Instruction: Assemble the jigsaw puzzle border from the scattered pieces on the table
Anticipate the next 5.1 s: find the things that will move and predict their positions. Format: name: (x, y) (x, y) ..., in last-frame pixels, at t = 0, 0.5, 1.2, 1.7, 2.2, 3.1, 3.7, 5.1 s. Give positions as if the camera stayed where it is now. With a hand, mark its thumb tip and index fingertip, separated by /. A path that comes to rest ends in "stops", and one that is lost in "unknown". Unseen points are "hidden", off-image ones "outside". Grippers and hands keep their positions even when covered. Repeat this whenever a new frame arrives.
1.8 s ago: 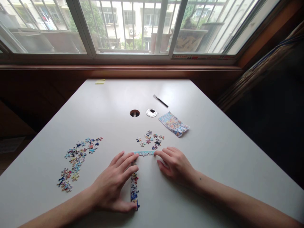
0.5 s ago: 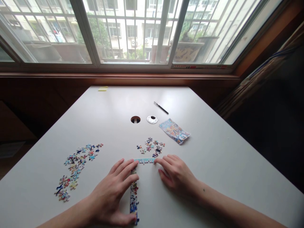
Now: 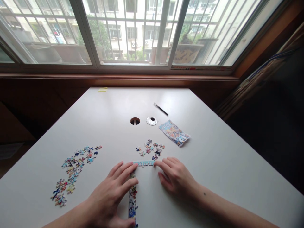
pink multicolored puzzle piece: (162, 146) (162, 146) (161, 147) (160, 148) (160, 150) (167, 151) (167, 152) (168, 154)
right hand: (161, 172)/(155, 167) (161, 173)/(155, 167) (159, 169)/(154, 152) (160, 169)/(156, 151) (161, 166)/(159, 150) (170, 152)/(165, 150) (171, 156)/(166, 151) (168, 157)/(164, 154)

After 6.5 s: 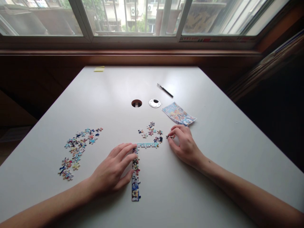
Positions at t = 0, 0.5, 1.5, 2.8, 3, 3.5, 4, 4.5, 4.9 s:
blue and cream edge puzzle piece: (141, 132) (141, 132) (138, 130) (138, 201) (139, 200) (141, 198) stops
left hand: (129, 168)/(138, 159) (129, 166)/(136, 159) (127, 164)/(135, 159) (132, 201)/(138, 204) (131, 201)/(138, 203) (133, 202)/(141, 203) (130, 202)/(141, 202) (132, 202)/(140, 201) (134, 202)/(140, 201)
right hand: (170, 138)/(169, 137) (171, 135)/(168, 133) (137, 130)/(139, 129) (145, 201)/(141, 205) (144, 200)/(144, 204) (144, 193)/(148, 197) (163, 164)/(169, 167) (172, 136)/(170, 137) (164, 142)/(161, 140)

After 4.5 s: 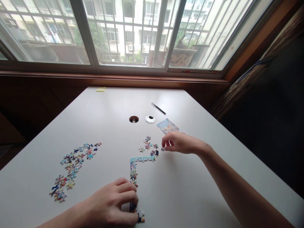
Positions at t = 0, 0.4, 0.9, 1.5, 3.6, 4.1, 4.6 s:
left hand: (130, 223)/(138, 220) (132, 223)/(138, 219) (137, 219)/(136, 218) (139, 218)/(143, 219) unknown
right hand: (166, 149)/(165, 149) (160, 155)/(157, 153) (162, 155)/(164, 155) (152, 216)/(154, 215) (150, 216)/(153, 213) (151, 205)/(149, 207) (153, 211)/(157, 216)

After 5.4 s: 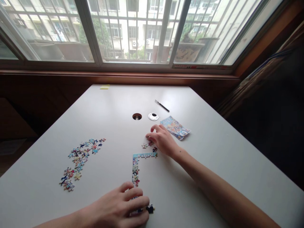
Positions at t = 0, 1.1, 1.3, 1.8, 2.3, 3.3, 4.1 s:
navy and peach edge puzzle piece: (149, 138) (156, 207) (156, 207) (156, 207) (156, 210) stops
left hand: (142, 214)/(146, 215) (136, 218)/(146, 216) (137, 218)/(147, 216) (137, 217)/(147, 217) (133, 213)/(143, 207) (135, 209)/(140, 165) (130, 187)/(139, 165)
right hand: (152, 137)/(148, 139) (162, 203)/(163, 203) (160, 202)/(162, 200) (161, 203)/(164, 202) (159, 188)/(167, 188) (163, 145)/(170, 150) (171, 148)/(167, 144)

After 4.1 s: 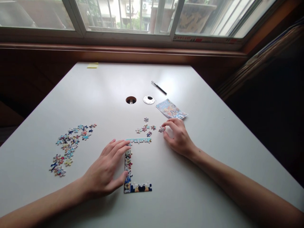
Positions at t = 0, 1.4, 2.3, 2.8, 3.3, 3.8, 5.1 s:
purple and blue corner puzzle piece: (149, 134) (149, 134) (149, 134) (157, 139) (158, 166) (157, 176) (153, 185)
left hand: (123, 170)/(133, 149) (124, 167)/(133, 150) (123, 165)/(132, 152) (124, 167)/(132, 154) (135, 207)/(145, 197) (141, 220)/(149, 219) (141, 202)/(153, 192)
right hand: (166, 132)/(162, 127) (163, 129)/(166, 129) (162, 133)/(157, 128) (159, 137)/(161, 138) (161, 166)/(161, 165) (162, 182)/(160, 179) (160, 189)/(157, 192)

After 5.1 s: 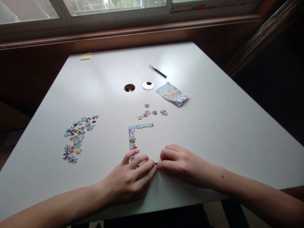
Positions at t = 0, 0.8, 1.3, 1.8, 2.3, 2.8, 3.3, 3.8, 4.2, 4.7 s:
left hand: (148, 178)/(158, 169) (148, 181)/(157, 168) (150, 183)/(158, 167) (134, 160)/(137, 138) (132, 156)/(137, 139) (130, 151)/(136, 139) stops
right hand: (164, 166)/(162, 170) (166, 167)/(164, 168) (166, 168)/(164, 167) (158, 121)/(159, 122) (157, 107)/(154, 107) (163, 109)/(161, 109) (161, 117)/(156, 117) (167, 112)/(164, 110) (142, 117)/(138, 115) (143, 113)/(141, 112)

